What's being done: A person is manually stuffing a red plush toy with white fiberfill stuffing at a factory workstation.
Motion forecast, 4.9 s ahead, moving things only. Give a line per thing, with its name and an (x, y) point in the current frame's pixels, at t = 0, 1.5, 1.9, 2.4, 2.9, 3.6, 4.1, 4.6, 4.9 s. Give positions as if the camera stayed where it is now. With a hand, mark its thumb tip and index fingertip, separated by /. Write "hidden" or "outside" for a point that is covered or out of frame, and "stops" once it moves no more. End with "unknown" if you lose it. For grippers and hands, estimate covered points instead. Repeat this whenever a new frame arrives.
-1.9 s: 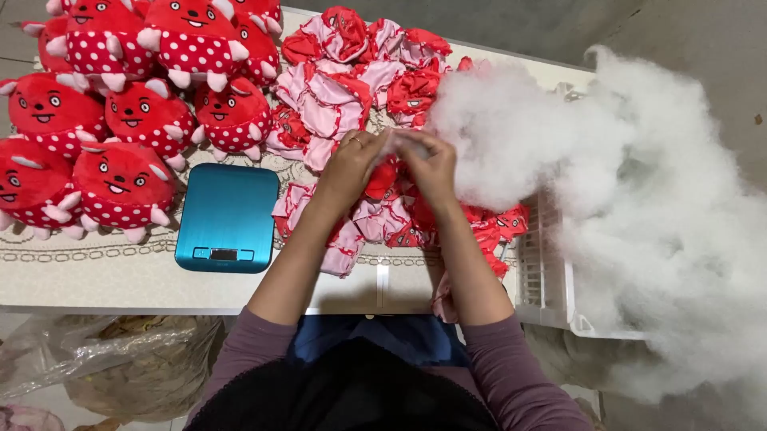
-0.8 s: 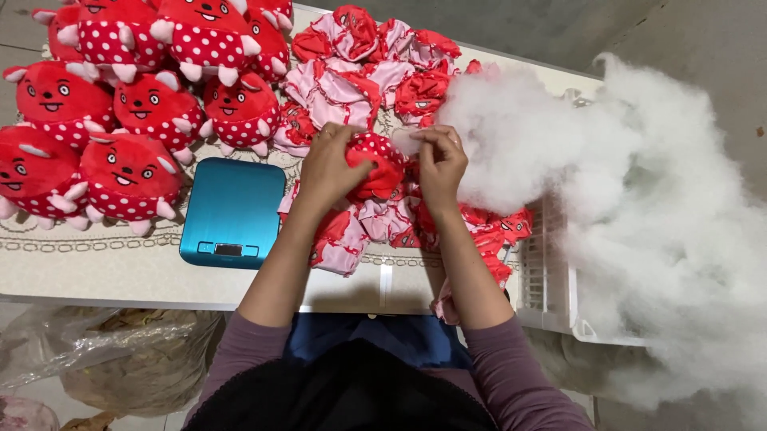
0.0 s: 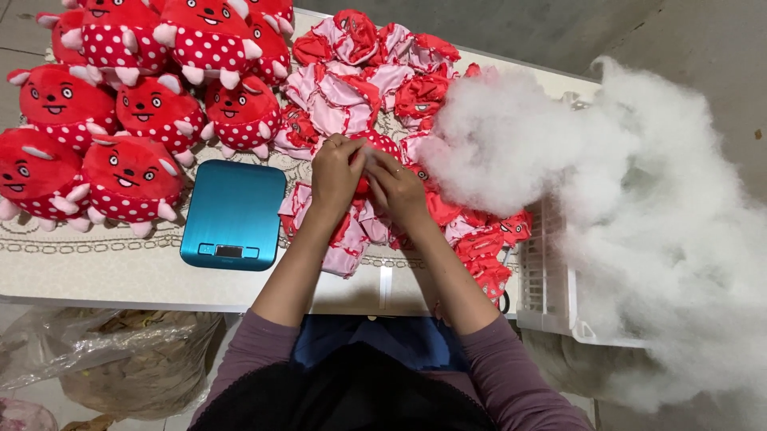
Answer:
red polka-dot plush toy shell: (375, 159) (381, 161) (384, 163) (371, 158) (385, 169) (365, 156) (363, 175) (377, 158) (378, 161)
small white fiberfill tuft: (366, 153) (417, 151) (414, 159) (424, 161) (412, 149) (406, 166) hidden hidden hidden
left hand: (362, 153)/(364, 141) (367, 157)/(365, 141) (372, 157)/(373, 135) (413, 165)/(428, 151) (381, 147)/(387, 140) (402, 163)/(412, 151) (368, 143)/(351, 93) (365, 153)/(359, 120) (372, 157)/(369, 130)
right hand: (370, 173)/(366, 168) (430, 158)/(420, 145) (422, 171)/(410, 150) (408, 166)/(425, 137) (412, 154)/(408, 146) (418, 153)/(419, 127) (364, 156)/(361, 146) (378, 177)/(369, 157) (378, 150)/(377, 137)

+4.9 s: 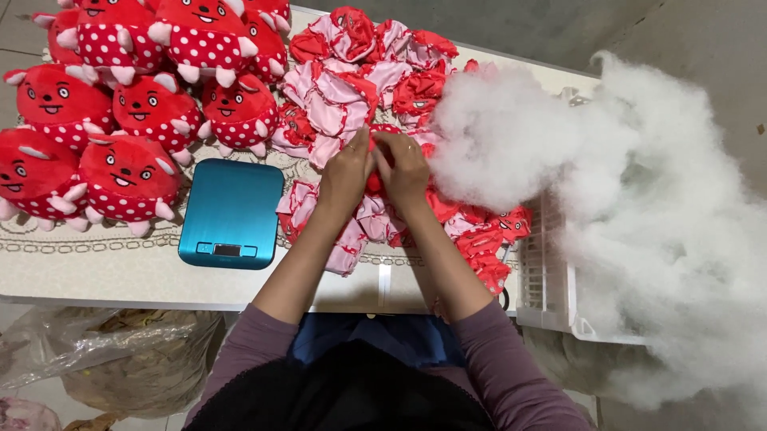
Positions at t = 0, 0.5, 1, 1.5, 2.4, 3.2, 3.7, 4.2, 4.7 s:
red polka-dot plush toy shell: (376, 159) (374, 146) (385, 135) (386, 128) (379, 124) (373, 124) (380, 122) (376, 121) (381, 130)
left hand: (369, 155)/(367, 128) (380, 163)/(359, 118) (387, 162)/(388, 121) (385, 159)/(400, 126) (378, 156)/(380, 123) (373, 153)/(367, 111) (375, 159)/(367, 117) (365, 152)/(358, 121) (366, 155)/(359, 106)
right hand: (376, 148)/(374, 135) (384, 146)/(383, 128) (391, 140)/(397, 143) (396, 130)/(396, 145) (381, 121)/(384, 102) (385, 146)/(378, 129) (389, 136)/(382, 113) (377, 155)/(370, 148) (381, 160)/(380, 159)

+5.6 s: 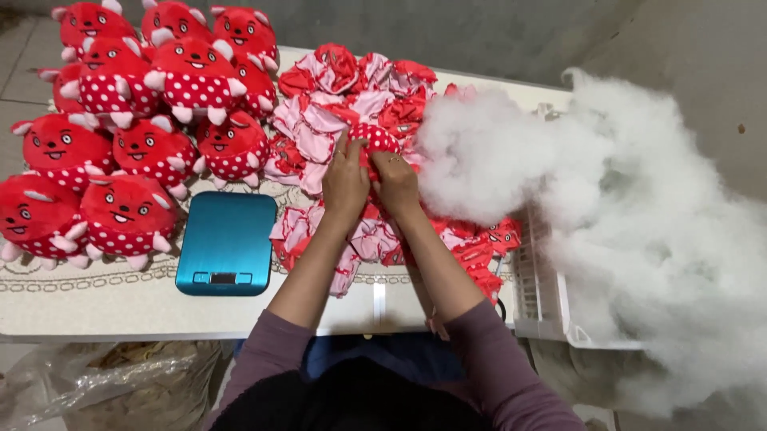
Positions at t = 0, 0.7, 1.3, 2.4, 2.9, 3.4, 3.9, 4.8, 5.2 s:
red polka-dot plush toy shell: (372, 148) (379, 157) (380, 165) (372, 174) (364, 173) (371, 164) (383, 161) stops
left hand: (361, 170)/(367, 142) (373, 188)/(381, 159) (387, 189)/(385, 179) (373, 158)/(373, 157) (366, 152)/(367, 152) (372, 166)/(374, 164) (387, 173)/(377, 178) (383, 174)/(378, 166) (382, 166)/(371, 180)
right hand: (376, 172)/(371, 161) (387, 169)/(385, 161) (385, 168)/(385, 168) (377, 173)/(379, 167) (382, 165)/(373, 151) (388, 166)/(392, 173) (395, 166)/(393, 163) (386, 168)/(383, 163) (380, 164)/(378, 163)

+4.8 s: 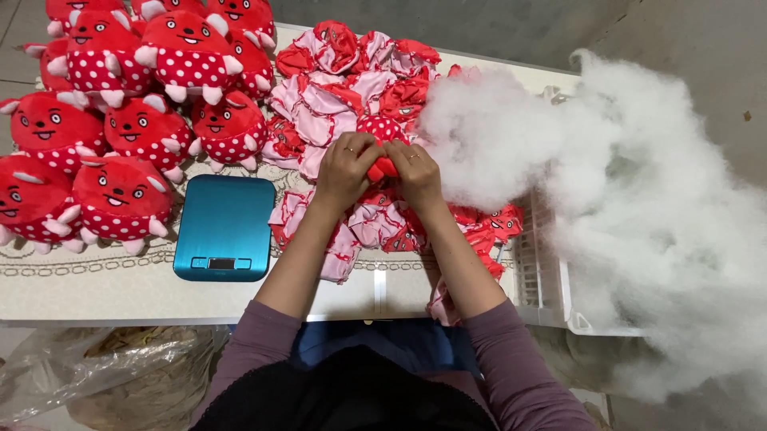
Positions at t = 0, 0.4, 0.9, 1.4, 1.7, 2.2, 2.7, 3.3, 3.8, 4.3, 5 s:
red polka-dot plush toy shell: (381, 147) (385, 151) (383, 157) (381, 158) (386, 152) (381, 155) (372, 162) (374, 168) stops
left hand: (385, 159)/(380, 151) (384, 151)/(372, 166) (379, 152)/(372, 164) (389, 157)/(380, 169) (370, 148)/(371, 151) (371, 150)/(367, 156) (349, 173)/(352, 177) (354, 149)/(361, 140) (424, 169)/(437, 149) (437, 170)/(451, 154) (438, 164)/(450, 151)
right hand: (387, 153)/(385, 148) (382, 149)/(380, 148) (387, 154)/(383, 148) (393, 155)/(387, 148) (386, 155)/(388, 158) (382, 156)/(389, 166) (373, 186)/(367, 182) (406, 202)/(405, 148) (434, 172)/(430, 165) (441, 174)/(439, 174) (437, 166)/(436, 167)

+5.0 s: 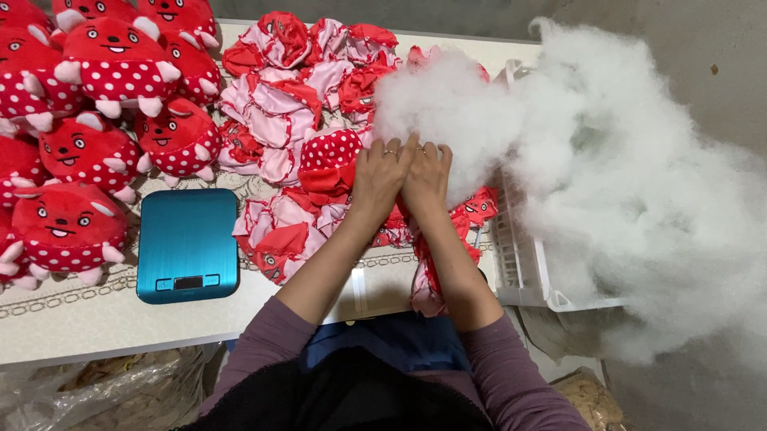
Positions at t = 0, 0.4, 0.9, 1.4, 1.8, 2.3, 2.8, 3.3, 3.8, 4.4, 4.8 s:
red polka-dot plush toy shell: (330, 163) (330, 163) (330, 163) (330, 163) (330, 163) (330, 163) (330, 163) (330, 163) (321, 169) (330, 181) (329, 179)
small white fiberfill tuft: hidden (402, 157) (403, 157) (401, 154) (368, 136) (351, 142) (318, 142) (333, 138) (359, 151) (344, 156) (338, 166)
left hand: (401, 154)/(412, 140) (389, 149)/(394, 144) (384, 155)/(388, 154) (380, 152)/(382, 156) (354, 137)/(363, 119) (346, 160)/(340, 109) (313, 154)/(314, 116) (325, 148)/(327, 126) (344, 182)/(324, 149) (324, 153)/(323, 138) (318, 162)/(315, 141)
right hand: (403, 156)/(401, 157) (419, 149)/(418, 153) (426, 146)/(424, 151) (444, 141)/(442, 145) (406, 190)/(406, 149) (338, 170)/(349, 107) (325, 156)/(309, 134) (334, 159)/(317, 136) (366, 156)/(352, 141) (355, 169)/(339, 165) (347, 175)/(344, 148)

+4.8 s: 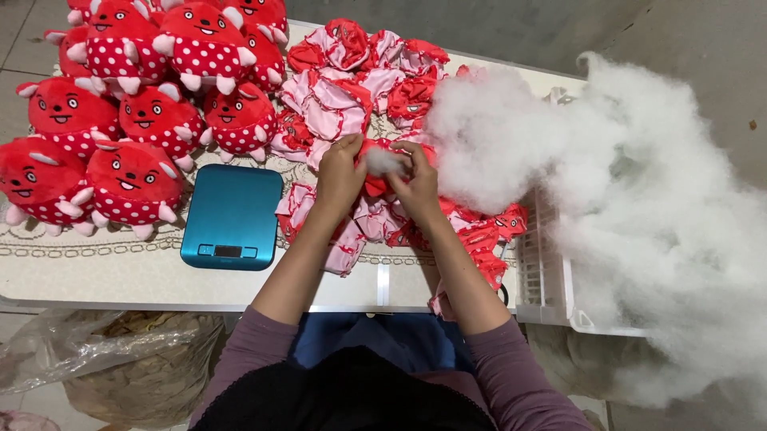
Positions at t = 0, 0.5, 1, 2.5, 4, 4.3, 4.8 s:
red polka-dot plush toy shell: (379, 169) (388, 170) (384, 159) (380, 154) (375, 154) (379, 155) (365, 133)
left hand: (363, 157)/(364, 137) (379, 160)/(382, 146) (387, 168)/(391, 150) (387, 169)/(390, 148) (373, 167)/(361, 133) (377, 174)/(370, 142) (365, 158)/(358, 116)
right hand: (390, 171)/(392, 146) (394, 170)/(386, 160) (389, 156)/(397, 151) (391, 148)/(398, 149) (370, 153)/(371, 140) (373, 158)/(375, 141) (376, 175)/(359, 146)

